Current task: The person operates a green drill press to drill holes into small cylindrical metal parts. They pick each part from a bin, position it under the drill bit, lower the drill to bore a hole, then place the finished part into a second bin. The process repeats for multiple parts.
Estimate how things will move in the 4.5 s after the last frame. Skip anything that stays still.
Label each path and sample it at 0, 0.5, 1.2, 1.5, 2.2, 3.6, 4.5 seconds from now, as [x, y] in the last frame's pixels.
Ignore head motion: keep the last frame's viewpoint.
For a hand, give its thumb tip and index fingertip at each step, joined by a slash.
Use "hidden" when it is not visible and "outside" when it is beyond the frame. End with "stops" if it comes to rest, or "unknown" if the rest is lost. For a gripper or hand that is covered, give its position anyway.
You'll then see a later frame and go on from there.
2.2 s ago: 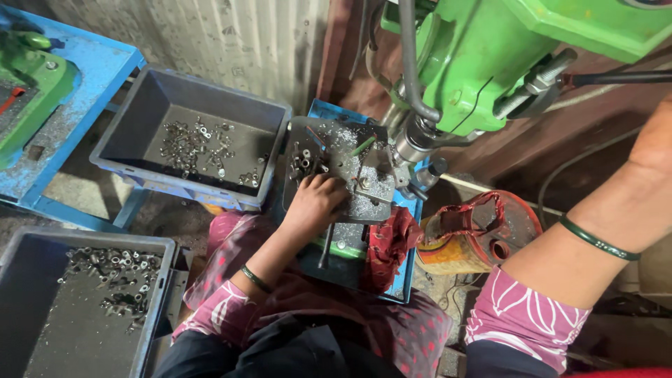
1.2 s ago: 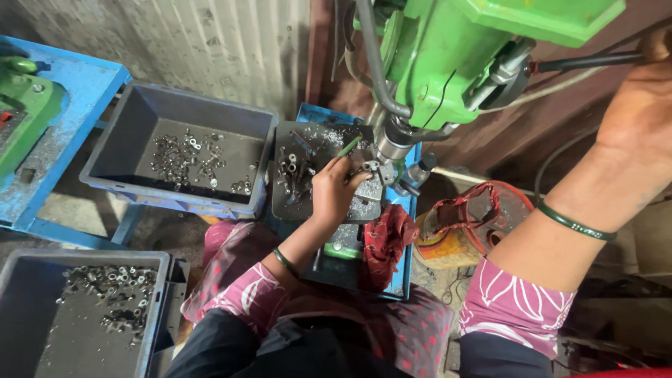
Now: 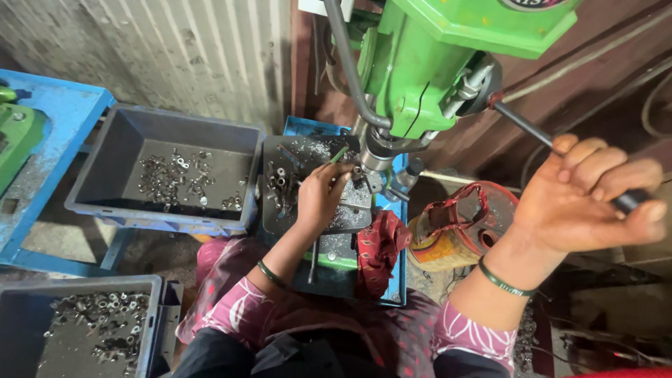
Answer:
black drill press feed lever: [549, 142] [586, 44] [573, 104] [551, 144] [578, 93] [580, 49] [545, 140]
left hand: [348, 177]/[349, 170] [336, 176]/[332, 176] [365, 201]/[345, 159] [365, 197]/[345, 153] [345, 181]/[340, 172] [346, 182]/[343, 168] [352, 177]/[351, 164]
right hand: [664, 207]/[598, 196] outside outside/[628, 150] [651, 219]/[591, 199] outside/[640, 129] outside/[633, 78] [668, 218]/[589, 197]

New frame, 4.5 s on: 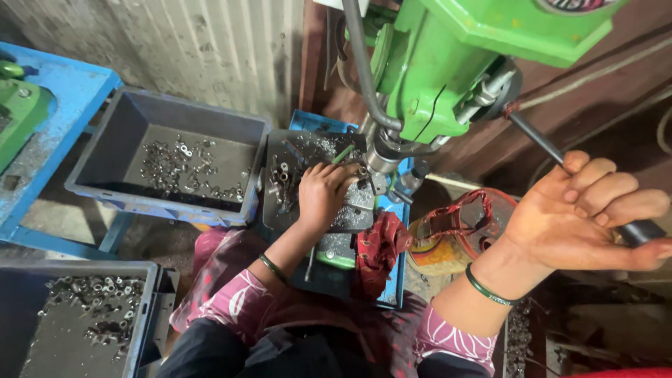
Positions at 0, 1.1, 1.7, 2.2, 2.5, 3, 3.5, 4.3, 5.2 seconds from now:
black drill press feed lever: [559, 158] [610, 38] [621, 37] [609, 59] [564, 164] [562, 162] [566, 157] [563, 162] [607, 59]
left hand: [355, 180]/[356, 166] [352, 175]/[342, 180] [347, 179]/[349, 171] [349, 193]/[355, 175] [347, 194]/[354, 170] [329, 188]/[342, 166] [340, 183]/[342, 165] [322, 179]/[324, 164] [282, 169]/[269, 153]
right hand: outside/[601, 220] outside outside outside outside/[606, 226] outside/[600, 222] outside/[615, 215] outside/[605, 216] outside

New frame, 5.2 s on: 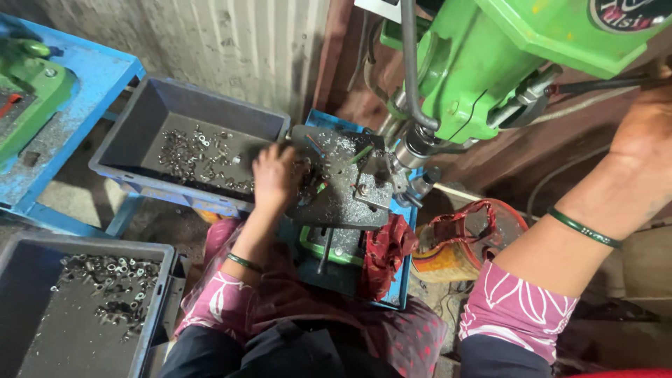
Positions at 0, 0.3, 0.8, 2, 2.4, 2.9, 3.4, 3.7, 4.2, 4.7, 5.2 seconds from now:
black drill press feed lever: [624, 83] [631, 79] [627, 84] [623, 82] [614, 140] [579, 171] [627, 101] [630, 88] [633, 89] [632, 88] [585, 159]
small cylindrical metal part: hidden hidden [359, 162] [381, 170] [381, 172] [382, 171] [383, 172] [377, 178] [380, 176] [381, 173] [383, 170]
left hand: [305, 165]/[294, 149] [324, 178]/[330, 170] [360, 169]/[354, 160] [376, 176]/[368, 172] [375, 176]/[366, 173] [376, 176]/[363, 173] [377, 168]/[368, 172] [368, 175]/[363, 169] [370, 183]/[368, 172] [370, 185]/[373, 173] [379, 199]/[379, 164]
right hand: outside outside outside outside outside/[652, 189] outside/[607, 227] outside outside outside outside outside/[620, 212]

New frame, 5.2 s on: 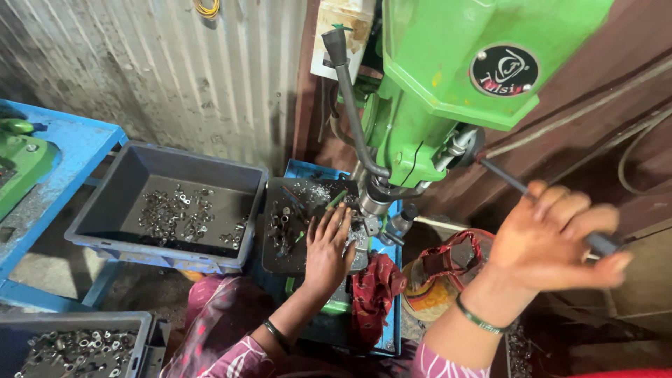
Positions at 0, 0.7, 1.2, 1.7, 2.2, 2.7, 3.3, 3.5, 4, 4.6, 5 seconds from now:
black drill press feed lever: [527, 191] [528, 193] [552, 122] [554, 122] [550, 121] [550, 122] [524, 197] [526, 200] [568, 121] [562, 116] [562, 135]
left hand: [354, 243]/[349, 210] [332, 227]/[328, 209] [271, 205]/[250, 184] [294, 213]/[301, 203] [341, 226]/[340, 207] [354, 224]/[350, 213] [354, 220]/[350, 208] [352, 222]/[349, 209] [347, 211]/[339, 215] [346, 228]/[342, 217] [351, 229]/[346, 205]
right hand: [638, 257]/[567, 238] [635, 260]/[571, 234] [631, 107]/[611, 142] [625, 108]/[607, 141] [621, 113]/[605, 141] [650, 124]/[601, 145] [633, 270]/[559, 247] [638, 272]/[560, 249] [667, 108]/[637, 133] [650, 97]/[634, 117] [658, 143]/[624, 153]

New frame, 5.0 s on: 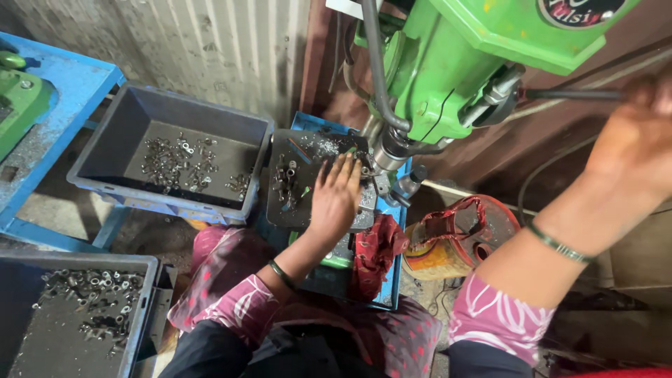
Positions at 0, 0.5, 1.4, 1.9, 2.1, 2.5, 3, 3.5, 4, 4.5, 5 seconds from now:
black drill press feed lever: [603, 94] [559, 168] hidden hidden hidden [599, 86] [561, 168] [560, 163] [602, 69] stops
small cylindrical metal part: hidden hidden hidden [306, 165] [349, 171] [366, 173] [365, 168] [365, 168] [364, 171] stops
left hand: [359, 187]/[356, 162] [353, 188]/[355, 157] [284, 166]/[271, 156] [308, 174]/[303, 157] [339, 179]/[337, 165] [364, 181]/[358, 170] [366, 174]/[348, 151] [326, 163]/[310, 141] [360, 170]/[349, 176] [360, 173]/[355, 166] [363, 182]/[359, 173]
right hand: outside/[670, 118] [659, 242]/[596, 224] unknown

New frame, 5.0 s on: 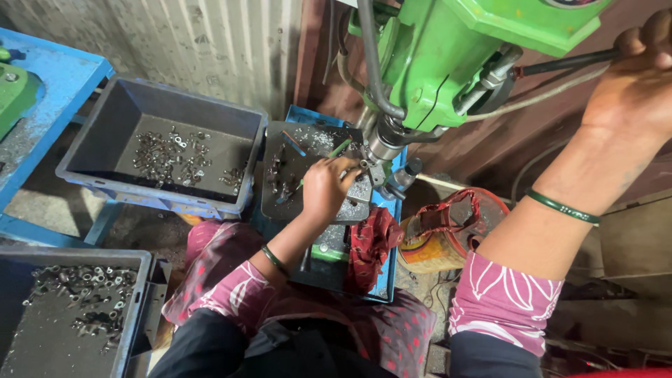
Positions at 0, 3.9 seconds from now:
right hand: outside/[671, 68] outside/[661, 49]

